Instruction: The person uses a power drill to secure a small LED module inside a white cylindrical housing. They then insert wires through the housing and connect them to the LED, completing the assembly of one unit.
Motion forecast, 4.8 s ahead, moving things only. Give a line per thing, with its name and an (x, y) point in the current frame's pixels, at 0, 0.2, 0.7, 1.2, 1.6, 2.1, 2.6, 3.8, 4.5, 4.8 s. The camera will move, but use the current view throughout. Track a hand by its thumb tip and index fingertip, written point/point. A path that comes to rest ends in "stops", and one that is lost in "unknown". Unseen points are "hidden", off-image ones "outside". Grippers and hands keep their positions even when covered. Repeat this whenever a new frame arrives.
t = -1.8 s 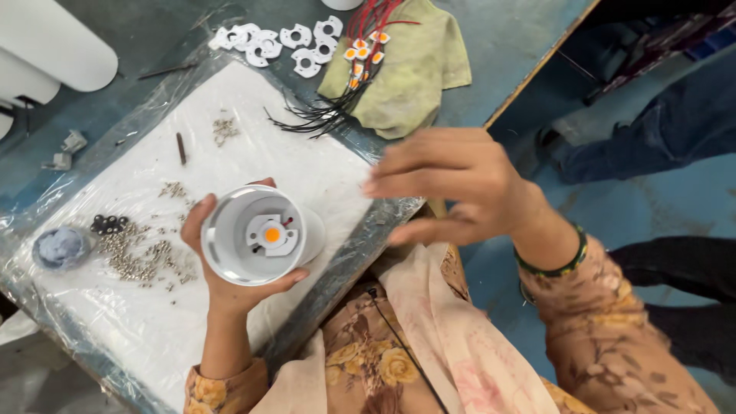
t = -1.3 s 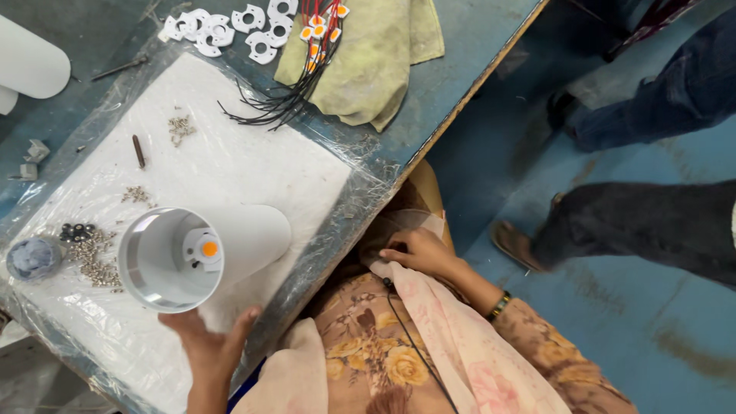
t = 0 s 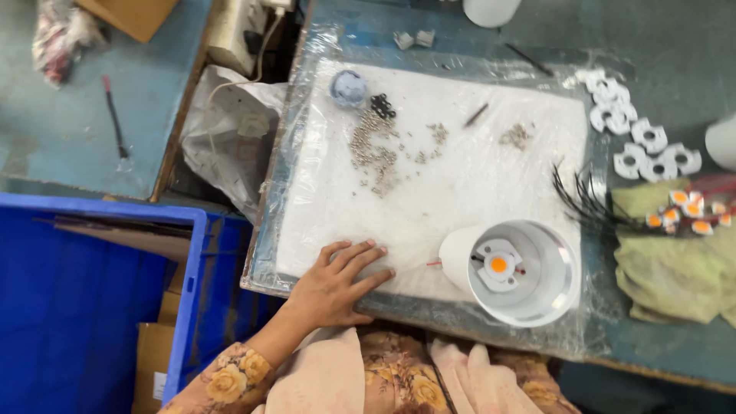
left hand: (368, 320)/(389, 270) (365, 322)/(387, 271) (355, 306)/(378, 263) (349, 296)/(364, 255) (347, 299)/(361, 256) (341, 300)/(355, 256) (340, 294)/(352, 254) (336, 304)/(347, 253) (335, 309)/(341, 255) (346, 309)/(351, 266)
right hand: (451, 259)/(455, 251) (447, 281)/(451, 271) (429, 306)/(432, 295) (423, 291)/(427, 279) (443, 287)/(451, 277) (434, 290)/(441, 279) (435, 288)/(442, 277) (438, 291)/(447, 279) (459, 278)/(469, 268) (469, 265)/(481, 256)

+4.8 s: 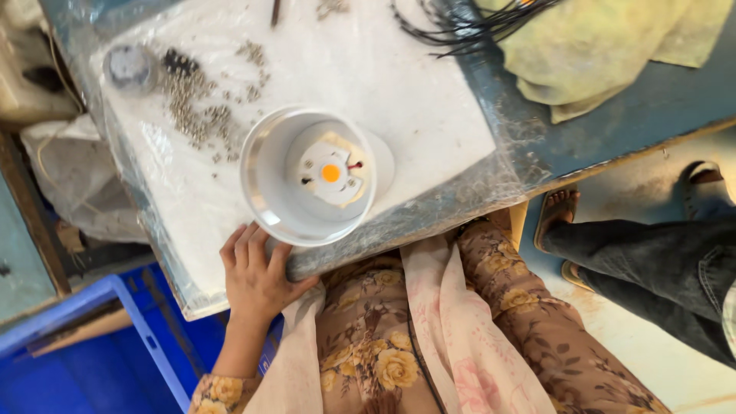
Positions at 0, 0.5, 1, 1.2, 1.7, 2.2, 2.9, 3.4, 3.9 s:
left hand: (315, 273)/(288, 236) (317, 274)/(295, 227) (315, 269)/(284, 225) (315, 270)/(282, 226) (315, 271)/(281, 226) (315, 269)/(287, 226) (341, 337)/(349, 297) (330, 311)/(328, 286) (288, 401)/(289, 375)
right hand: (425, 158)/(432, 142) (429, 176)/(433, 158) (426, 181)/(431, 162) (426, 183)/(431, 164) (424, 184)/(428, 165) (426, 185)/(430, 165) (434, 185)/(438, 163) (438, 188)/(444, 164) (434, 194)/(438, 170)

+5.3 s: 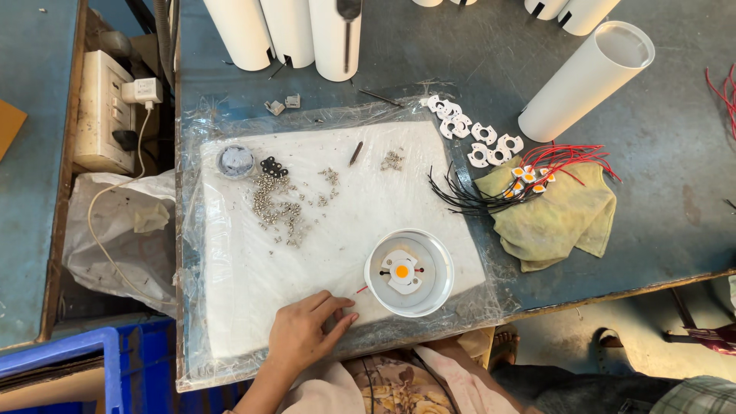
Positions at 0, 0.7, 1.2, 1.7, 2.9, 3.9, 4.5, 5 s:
white cylindrical housing with LED module: (408, 273) (408, 273) (427, 229) (420, 258) (417, 266) (414, 270) stops
green electric screwdriver: (348, 12) (348, 12) outside (613, 120) (647, 183) (628, 170) (599, 177) (589, 179)
left hand: (353, 315)/(348, 306) (408, 332)/(368, 230) (431, 261)/(417, 203) (416, 304)/(425, 222) (380, 292)/(449, 232) (379, 301)/(452, 225) (389, 307)/(453, 237) (392, 309)/(457, 239)
right hand: (425, 359)/(411, 343) (553, 153)/(544, 100) outside outside/(710, 111) outside/(645, 148) outside/(592, 153) outside/(525, 164) (692, 215)/(509, 149)

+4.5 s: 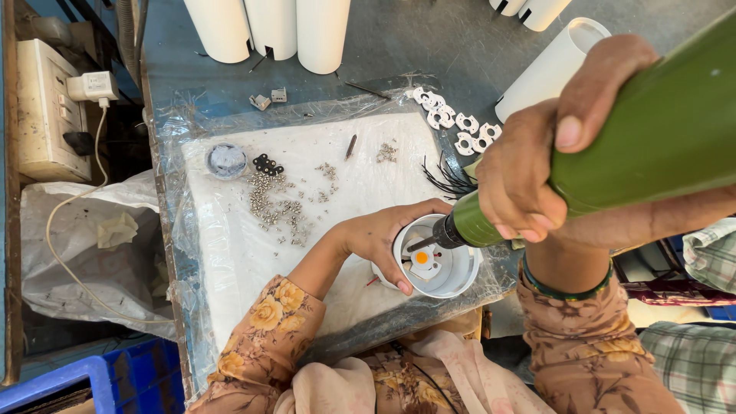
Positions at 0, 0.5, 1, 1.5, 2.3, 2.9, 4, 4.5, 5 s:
green electric screwdriver: (598, 155) (579, 154) (602, 163) (580, 178) (573, 172) (569, 196) (553, 183) (667, 159) outside
left hand: (407, 294)/(459, 221) (410, 297)/(462, 223) (410, 292)/(464, 217) (412, 296)/(464, 221) (414, 299)/(470, 221) (417, 298)/(471, 221) (414, 296)/(469, 221) (409, 242)/(470, 161) (579, 287)/(590, 254)
right hand: outside/(579, 142) outside/(566, 129) outside/(596, 146) outside/(575, 154) (702, 183)/(597, 139) (690, 192)/(598, 163) (588, 192)/(594, 123) (679, 128)/(679, 95) outside

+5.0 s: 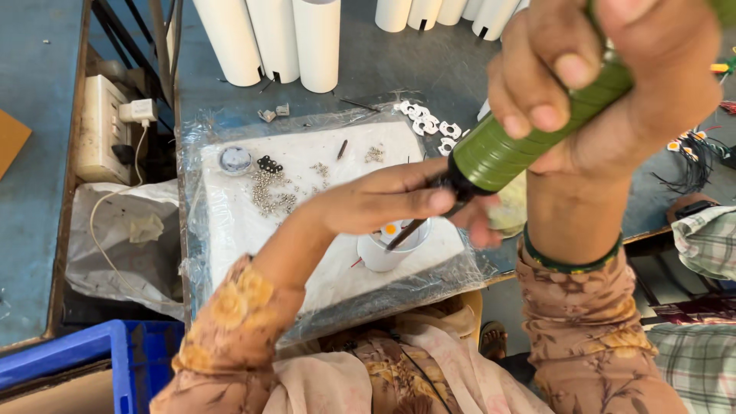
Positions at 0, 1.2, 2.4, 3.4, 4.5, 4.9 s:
green electric screwdriver: (569, 98) (550, 111) (504, 102) (513, 125) (556, 93) (524, 110)
left hand: (468, 200)/(502, 194) (381, 298)/(412, 198) (403, 283)/(418, 196) (401, 273)/(413, 199) (441, 208)/(475, 203) (494, 281)/(503, 274)
right hand: outside/(595, 50) (561, 62)/(550, 54) (439, 108)/(458, 77) (400, 143)/(419, 109) (630, 20)/(586, 38) (606, 61)/(530, 35)

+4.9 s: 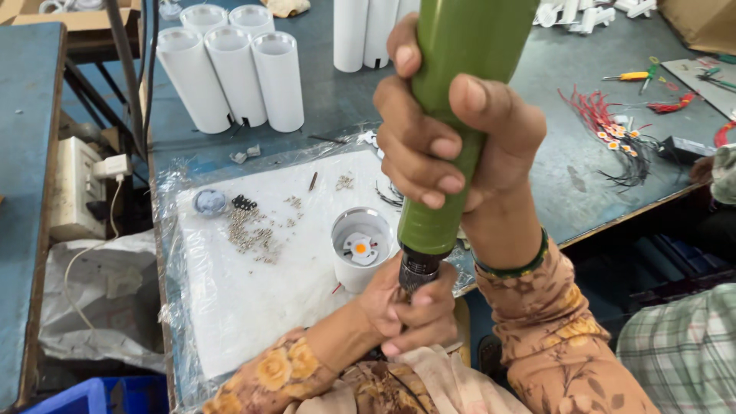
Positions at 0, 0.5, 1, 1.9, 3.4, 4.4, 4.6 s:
white cylindrical housing with LED module: (361, 248) (356, 247) (371, 244) (381, 241) (318, 77) stops
green electric screwdriver: (457, 127) (443, 67) (342, 56) (280, 46) stops
left hand: (459, 282)/(470, 277) (391, 288)/(335, 217) (389, 292)/(357, 235) (398, 298)/(356, 232) (395, 293)/(387, 267) (316, 190)/(307, 183) (307, 186)/(303, 181)
right hand: (482, 82)/(426, 68) (431, 41)/(436, 31) (331, 52)/(341, 26) (409, 274)/(424, 249) (364, 93)/(364, 79) (384, 256)/(383, 252) (385, 256)/(384, 252)

